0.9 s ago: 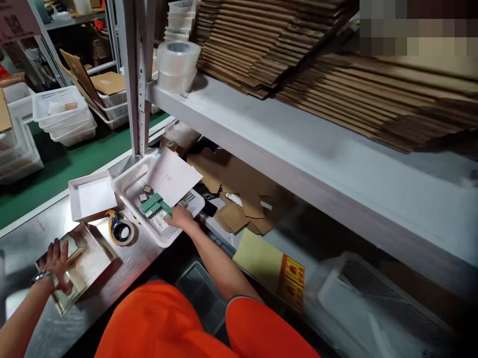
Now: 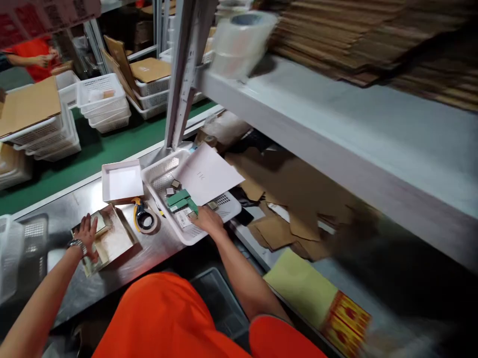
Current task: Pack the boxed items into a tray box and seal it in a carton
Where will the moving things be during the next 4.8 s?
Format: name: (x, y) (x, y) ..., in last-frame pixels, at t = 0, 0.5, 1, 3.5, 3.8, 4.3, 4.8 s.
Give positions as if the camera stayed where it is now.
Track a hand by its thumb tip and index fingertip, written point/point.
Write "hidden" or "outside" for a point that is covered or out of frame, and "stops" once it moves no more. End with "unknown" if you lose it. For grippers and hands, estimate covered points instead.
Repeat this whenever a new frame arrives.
shallow open tray box: (108, 239) (107, 237) (108, 239) (94, 243) stops
long flat gold box: (90, 259) (90, 259) (90, 259) (86, 240) (61, 264) (38, 283) (21, 299)
bubble wrap sheet: hidden hidden hidden (56, 292) (72, 298) (41, 336) outside
left hand: (93, 257)/(95, 218) (99, 258)/(98, 218) (95, 257)/(68, 237) (81, 289)/(82, 271) (79, 341)/(67, 327) outside outside
right hand: (192, 218)/(197, 212) (192, 217)/(196, 212) (195, 208)/(196, 203) (98, 250)/(101, 223) (77, 269)/(79, 247) (42, 288)/(56, 271) (23, 308)/(42, 276)

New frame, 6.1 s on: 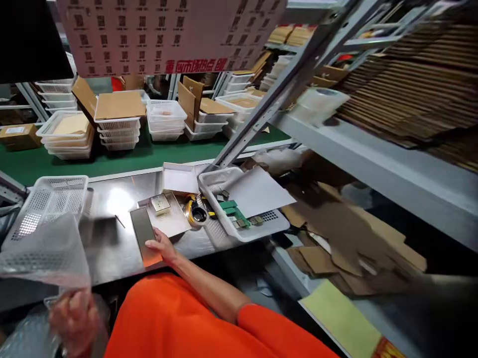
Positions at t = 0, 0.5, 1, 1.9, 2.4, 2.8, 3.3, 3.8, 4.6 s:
long flat gold box: (146, 237) (162, 231) (104, 237) (117, 234) (129, 236) (133, 239) (117, 234) (116, 232) (111, 235)
bubble wrap sheet: (52, 261) (117, 252) (122, 265) (118, 269) (121, 261) (123, 261) (119, 266) (111, 265) (117, 261)
left hand: (90, 290)/(87, 288) (101, 270)/(101, 265) (127, 294)/(123, 270) (115, 288)/(108, 267) (124, 246)/(128, 227) (125, 242)/(132, 231) (115, 248)/(114, 241) (120, 247)/(123, 238) (116, 278)/(113, 264)
right hand: (146, 243)/(144, 228) (160, 239)/(169, 217) (115, 250)/(111, 223) (128, 246)/(122, 227) (125, 216)/(127, 207) (129, 216)/(128, 214) (126, 240)/(122, 241) unknown

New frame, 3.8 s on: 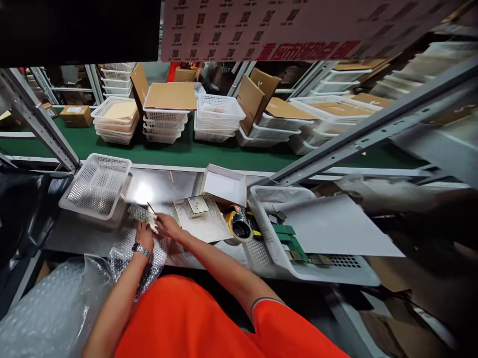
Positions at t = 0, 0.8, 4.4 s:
long flat gold box: (146, 219) (142, 220) (142, 230)
bubble wrap sheet: (138, 247) (143, 245) (146, 238)
yellow and black utility knife: (254, 227) (254, 227) (177, 238)
left hand: (147, 234)/(151, 226) (138, 260)/(137, 247) (80, 263)/(81, 253)

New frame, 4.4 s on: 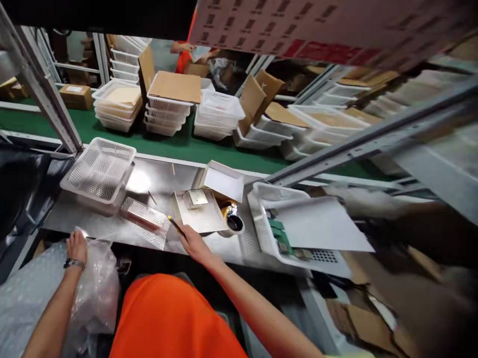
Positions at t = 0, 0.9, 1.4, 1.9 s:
long flat gold box: (143, 216) (151, 214) (155, 217) (154, 217)
bubble wrap offcut: (96, 278) (103, 237) (110, 233) (110, 233)
yellow and black utility knife: (176, 226) (168, 193) stops
left hand: (79, 243)/(80, 233) (137, 233)/(136, 234) (143, 223)/(145, 227) (151, 222)/(150, 221)
right hand: (178, 234)/(170, 220) (152, 221)/(159, 217) (155, 221)/(160, 222) unknown

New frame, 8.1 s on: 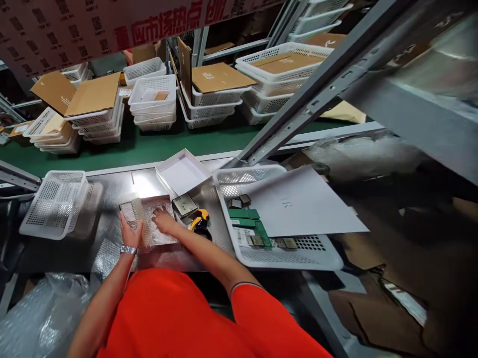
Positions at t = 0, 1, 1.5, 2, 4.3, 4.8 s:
thin white padding sheet: (155, 225) (156, 221) (155, 219) (156, 217) (157, 216) (157, 213)
left hand: (139, 220)/(123, 210) (143, 221)/(133, 211) (141, 228)/(134, 216) unknown
right hand: (158, 223)/(154, 221) (157, 227)/(150, 223) (151, 235)/(145, 221) (147, 227)/(147, 209) (157, 219)/(157, 210) (160, 211)/(158, 201)

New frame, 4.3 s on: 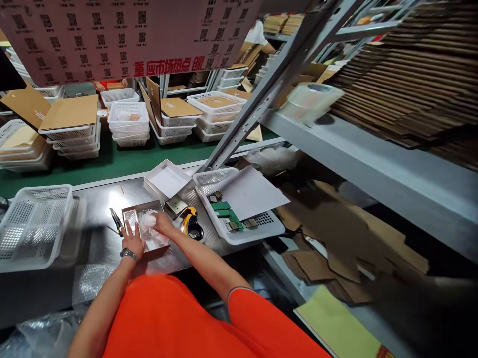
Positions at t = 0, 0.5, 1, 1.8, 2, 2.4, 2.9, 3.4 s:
small square gold box: (176, 206) (176, 206) (176, 206) (176, 206) (176, 206) (176, 204) (144, 219) (144, 216)
thin white padding sheet: (150, 225) (151, 221) (167, 180) (164, 183) (165, 183) (169, 180) stops
left hand: (141, 237)/(136, 223) (140, 239)/(135, 225) (139, 243)/(134, 228) (137, 246)/(132, 232) (136, 246)/(131, 231) (135, 244)/(122, 230) (139, 244)/(130, 230) (140, 246)/(130, 230)
right hand: (153, 227)/(150, 218) (156, 217)/(152, 208) (179, 175)/(177, 170) (167, 190)/(168, 173) (168, 184)/(171, 173) (172, 213)/(177, 195) (152, 228)/(140, 210) (153, 223)/(142, 210)

